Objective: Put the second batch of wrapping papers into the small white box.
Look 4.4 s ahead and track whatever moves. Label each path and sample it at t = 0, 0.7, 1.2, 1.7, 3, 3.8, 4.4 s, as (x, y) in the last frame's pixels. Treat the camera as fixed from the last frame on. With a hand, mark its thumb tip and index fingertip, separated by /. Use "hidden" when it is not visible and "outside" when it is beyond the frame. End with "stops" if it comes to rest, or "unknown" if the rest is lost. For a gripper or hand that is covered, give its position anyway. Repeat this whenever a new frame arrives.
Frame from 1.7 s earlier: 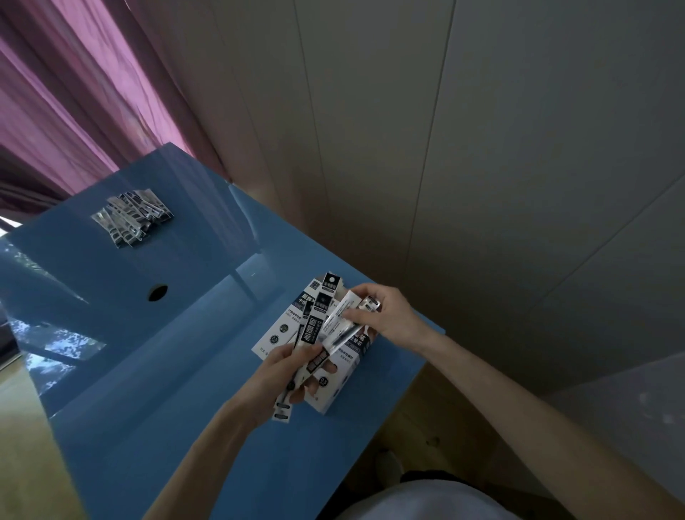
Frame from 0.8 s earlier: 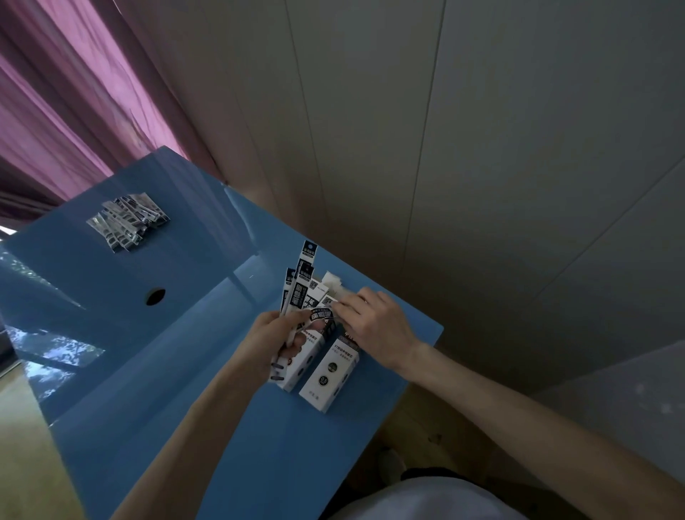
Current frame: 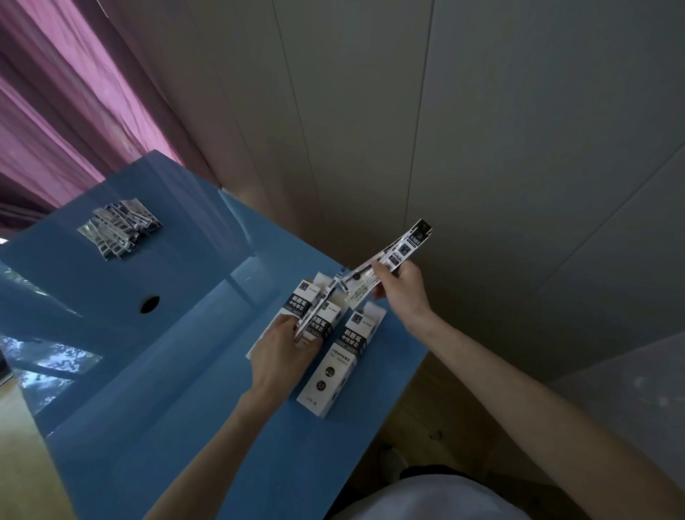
small white box: (315, 333) (317, 324) (321, 327) (318, 332) (307, 327) (315, 333) (305, 344)
bunch of black-and-white wrapping papers: (387, 261) (370, 242) (357, 244) (349, 254) (355, 284) (343, 297) hidden
bunch of black-and-white wrapping papers: (317, 307) (285, 299) (275, 296) (272, 297) (274, 301) (285, 304) (276, 323)
left hand: (317, 336)/(306, 337) (322, 343)/(307, 316) (319, 343)/(312, 312) (316, 349)/(310, 317) (314, 343)/(300, 318) (312, 324)/(310, 322) (278, 321)/(301, 329)
right hand: (375, 263)/(378, 274) (352, 243)/(359, 258) (342, 252)/(347, 261) (336, 266)/(341, 269) (341, 276)/(351, 309) (342, 296)/(338, 301) (342, 316)/(339, 317)

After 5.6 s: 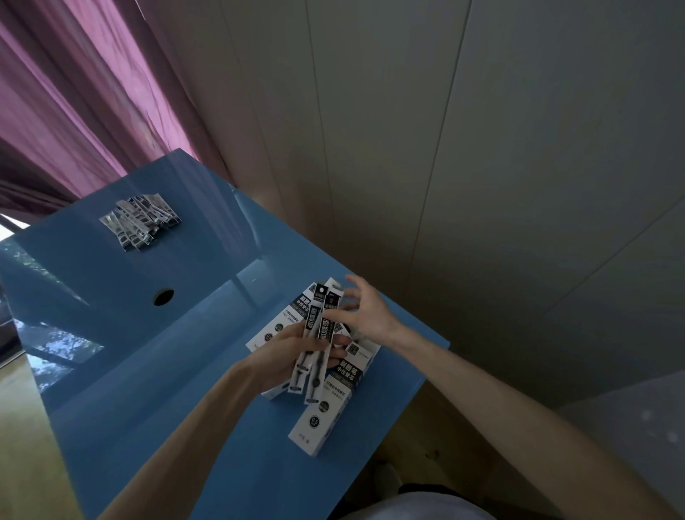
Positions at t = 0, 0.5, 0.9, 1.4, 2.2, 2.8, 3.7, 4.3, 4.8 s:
small white box: (281, 323) (281, 323) (281, 323) (281, 323) (305, 305) (301, 297) (307, 299) (302, 293) (303, 288)
bunch of black-and-white wrapping papers: (316, 339) (326, 326) (331, 317) (333, 312) (376, 247) (360, 232) (353, 228) (342, 232) (335, 239)
left hand: (327, 345)/(341, 332) (337, 335)/(351, 328) (346, 321)/(347, 325) (348, 311)/(353, 317) (314, 317)/(310, 292) (307, 318)/(300, 286) (308, 321)/(304, 286) (307, 312)/(301, 282) (309, 302)/(302, 275)
right hand: (322, 313)/(343, 277) (330, 305)/(325, 300) (334, 294)/(330, 291) (336, 291)/(336, 298) (389, 238)/(392, 239) (370, 216)/(367, 221) (361, 210)/(360, 222) (336, 230)/(336, 235) (329, 239)/(320, 248)

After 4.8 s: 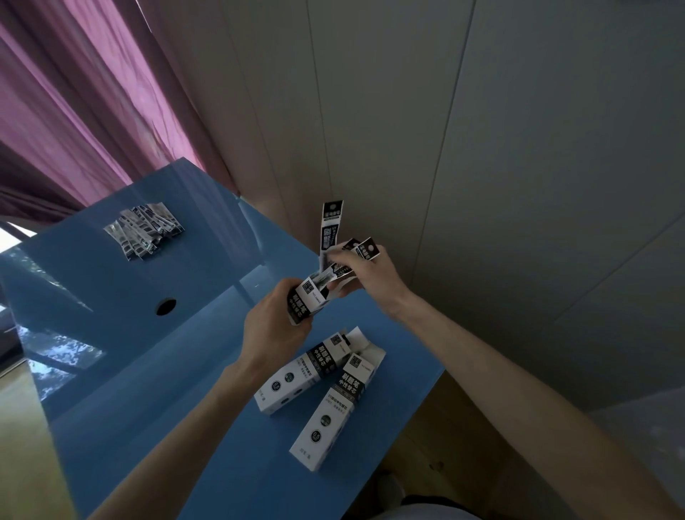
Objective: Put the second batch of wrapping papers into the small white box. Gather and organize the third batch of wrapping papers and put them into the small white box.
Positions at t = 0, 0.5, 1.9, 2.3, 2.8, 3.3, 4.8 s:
small white box: (305, 300) (309, 304) (315, 325) (301, 340) stops
bunch of black-and-white wrapping papers: (337, 252) (352, 263) hidden hidden hidden hidden hidden
left hand: (311, 314)/(304, 287) (316, 320)/(306, 291) (321, 325)/(302, 298) (246, 357)/(220, 332) outside/(8, 439) outside (83, 239)/(107, 217)
right hand: (331, 252)/(322, 261) (321, 268)/(327, 282) (342, 310)/(339, 308) (282, 335)/(290, 302) (147, 413)/(178, 370) (73, 377)/(101, 336) (110, 253)/(131, 239)

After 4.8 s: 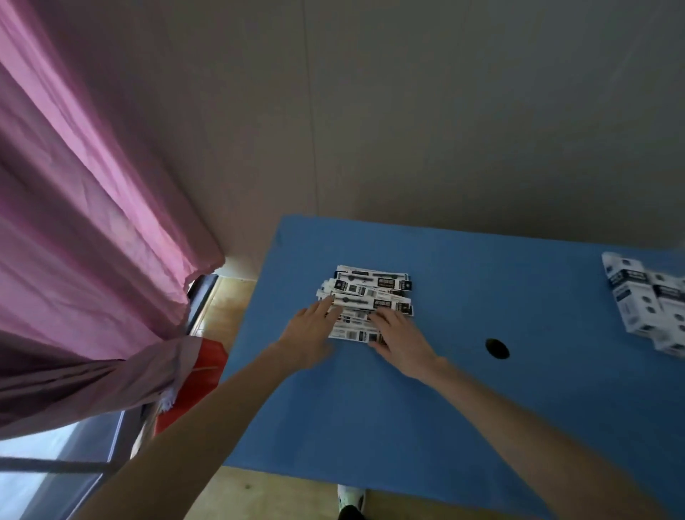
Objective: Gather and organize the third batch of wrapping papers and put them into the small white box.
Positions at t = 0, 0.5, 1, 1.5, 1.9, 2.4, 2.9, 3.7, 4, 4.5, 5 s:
bunch of black-and-white wrapping papers: (353, 330) (349, 334) (350, 361) (361, 415) (473, 477) outside outside outside outside outside outside
left hand: (331, 343)/(339, 302) (327, 343)/(331, 322) (325, 361)/(326, 350) (355, 431)/(352, 432) (500, 481)/(469, 488) outside outside outside outside outside outside
right hand: (370, 340)/(372, 314) (365, 344)/(369, 328) (355, 368)/(366, 367) (379, 425)/(391, 422) (499, 489)/(512, 478) outside outside outside outside outside outside

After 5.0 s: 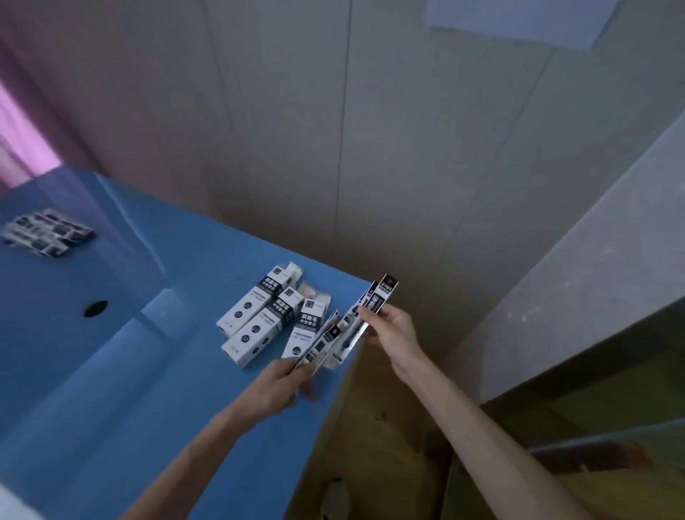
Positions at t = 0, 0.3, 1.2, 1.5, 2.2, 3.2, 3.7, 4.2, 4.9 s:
small white box: (303, 333) (300, 348) (296, 329) (297, 327) (309, 340) (308, 328) (303, 328) (301, 332) (292, 359)
bunch of black-and-white wrapping papers: (319, 345) (286, 317) (271, 321) (272, 320) (274, 327) (271, 314) (271, 317) (271, 316) (268, 324)
bunch of black-and-white wrapping papers: (362, 319) (368, 287) (345, 241) (340, 239) (336, 250) (345, 266) (338, 279) (323, 307) hidden
left hand: (311, 363)/(306, 384) (293, 335)/(272, 354) (297, 357)/(278, 343) (300, 356)/(282, 335) (304, 374)/(290, 345) (299, 361)/(288, 328) (301, 360)/(285, 326) (287, 361)/(285, 334) (268, 333)/(282, 338)
right hand: (360, 312)/(357, 315) (373, 278)/(368, 278) (347, 220)/(346, 222) (340, 219)/(337, 220) (333, 227)/(332, 228) (334, 279)/(335, 265) (343, 268)/(343, 261) (325, 303)/(318, 300) (310, 312)/(309, 307)

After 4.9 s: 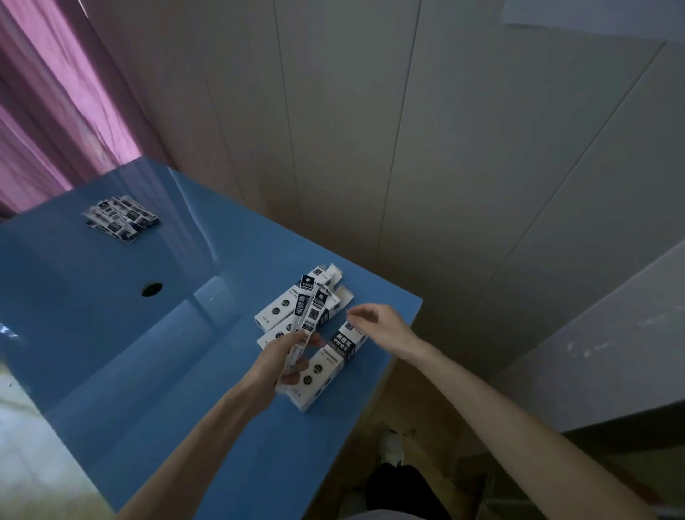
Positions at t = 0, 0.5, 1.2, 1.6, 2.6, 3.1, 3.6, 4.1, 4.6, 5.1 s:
small white box: (283, 332) (283, 332) (283, 332) (283, 332) (283, 332) (283, 332) (283, 332) (283, 332) (320, 309) (321, 302)
bunch of black-and-white wrapping papers: (304, 325) (310, 336) (313, 324) (307, 322) (312, 326) (324, 319) (336, 324) (342, 319) (376, 292) (402, 275)
left hand: (304, 333)/(317, 341) (306, 342)/(312, 351) (312, 298)/(341, 324) (314, 322)/(325, 319) (322, 332)/(337, 340) (324, 327)/(341, 336) (333, 329)/(334, 347) (344, 321)/(357, 345) (326, 290)/(324, 286) (327, 319)/(322, 288)
right hand: (347, 318)/(346, 313) (343, 298)/(339, 299) (343, 315)/(342, 306) (327, 370)/(324, 354) (333, 301)/(336, 287) (343, 285)/(337, 295) (346, 302)/(348, 317) (351, 295)/(353, 303) (390, 279)/(386, 284) (420, 267)/(416, 272)

